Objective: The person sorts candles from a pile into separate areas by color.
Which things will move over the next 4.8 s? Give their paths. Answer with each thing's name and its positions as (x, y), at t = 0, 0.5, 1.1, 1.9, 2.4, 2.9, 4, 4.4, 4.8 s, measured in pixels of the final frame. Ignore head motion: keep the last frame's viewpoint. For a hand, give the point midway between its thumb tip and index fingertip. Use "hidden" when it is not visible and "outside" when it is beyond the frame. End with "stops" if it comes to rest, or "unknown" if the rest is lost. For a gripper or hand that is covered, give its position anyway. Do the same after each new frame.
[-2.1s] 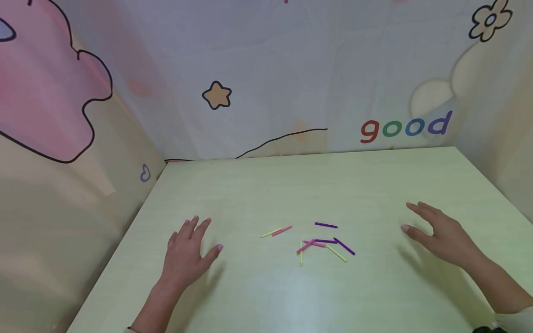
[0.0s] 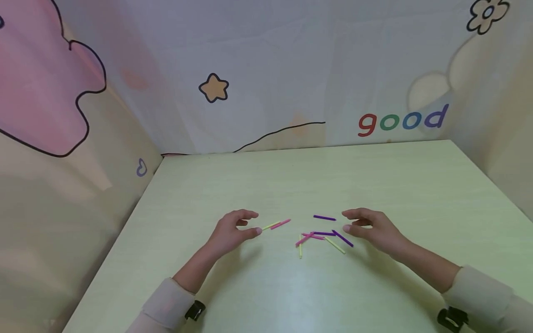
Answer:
purple candle: (325, 218) (325, 218) (325, 218) (324, 218) (324, 219) (325, 221) (319, 208) (316, 201) (312, 193)
pink candle: (281, 224) (281, 224) (281, 224) (281, 224) (284, 232) (287, 238) stops
left hand: (263, 218) (267, 219) (269, 221) (270, 225) (269, 228) stops
right hand: (342, 217) (333, 216) (330, 212) (330, 216) (329, 218) (330, 219) (326, 206) (323, 199) (319, 190)

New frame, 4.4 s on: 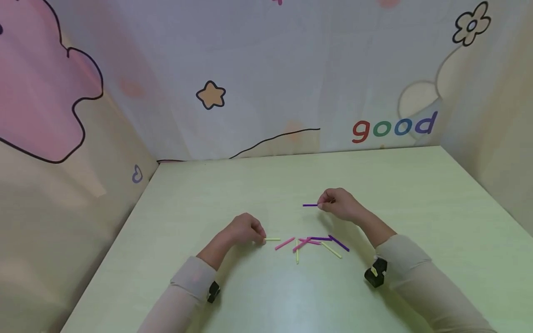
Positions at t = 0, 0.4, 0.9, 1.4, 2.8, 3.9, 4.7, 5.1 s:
purple candle: (312, 205) (308, 197) (307, 185) stops
right hand: (319, 203) (315, 195) (314, 185) (313, 185) (318, 184) (322, 217) (336, 236) (336, 240)

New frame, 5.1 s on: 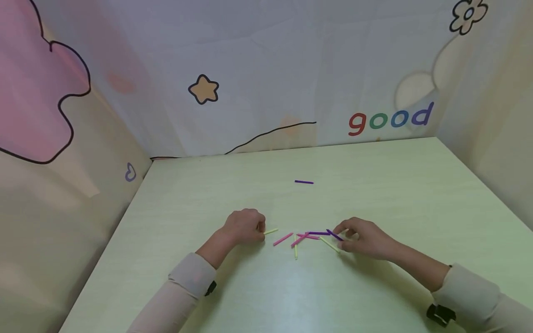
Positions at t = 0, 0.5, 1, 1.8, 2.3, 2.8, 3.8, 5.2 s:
yellow candle: (269, 232) (269, 233) (270, 231) (270, 232) (270, 232) (269, 225) (246, 214) (225, 222)
pink candle: (308, 237) (308, 237) (308, 237) (296, 242) stops
left hand: (264, 230) (264, 230) (264, 229) (264, 229) (263, 229) (264, 223) (243, 213) (224, 221)
right hand: (334, 235) (325, 234) (312, 232) (310, 238) (314, 238) (314, 239) (318, 237) (317, 235)

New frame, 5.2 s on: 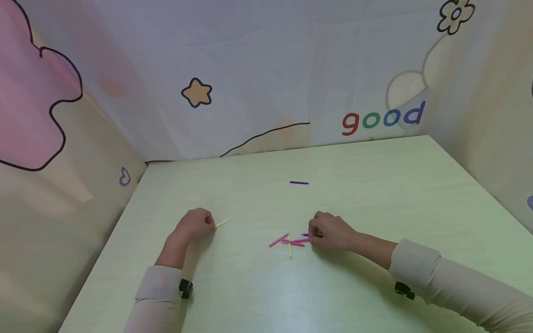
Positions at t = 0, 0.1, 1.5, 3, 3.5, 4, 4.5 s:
pink candle: (302, 240) (303, 239) (306, 241) (313, 235) (321, 229) (328, 229) (331, 231)
pink candle: (293, 243) (293, 243) (293, 243) (293, 243) (293, 243) (295, 243) (305, 242)
left hand: (220, 223) (219, 223) (240, 225) (274, 237) (279, 237) (283, 239) (291, 238)
right hand: (313, 235) (313, 233) (315, 234) (324, 230) (331, 224) (338, 226) (340, 227)

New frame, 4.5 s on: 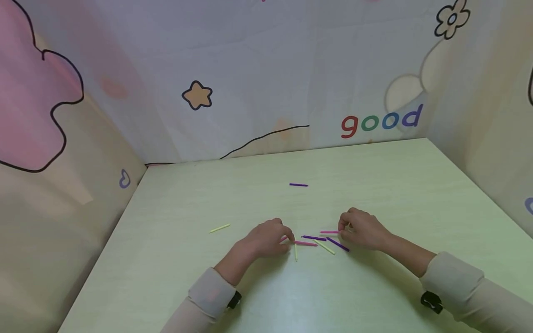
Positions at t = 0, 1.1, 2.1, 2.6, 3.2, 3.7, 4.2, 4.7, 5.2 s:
pink candle: (331, 232) (345, 223) (361, 208) (369, 204) stops
right hand: (340, 229) (352, 220) (366, 207) (374, 203) (374, 202) (375, 202) (375, 199) (369, 207) (358, 219)

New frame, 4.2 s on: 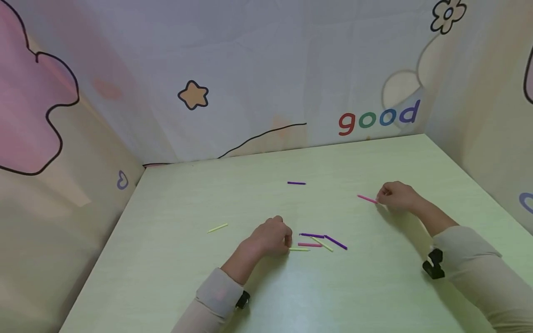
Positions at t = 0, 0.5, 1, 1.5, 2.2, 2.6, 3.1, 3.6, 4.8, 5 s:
yellow candle: (298, 250) (297, 249) (298, 249) (297, 248) (296, 248) (294, 249) (295, 249) (295, 249) (268, 238) (262, 235)
left hand: (288, 242) (286, 242) (287, 240) (286, 241) (285, 241) (283, 241) (284, 242) (285, 242) (260, 235) (254, 233)
right hand: (373, 196) (367, 205) (356, 216) (348, 228) (339, 237) (338, 241) (341, 240) stops

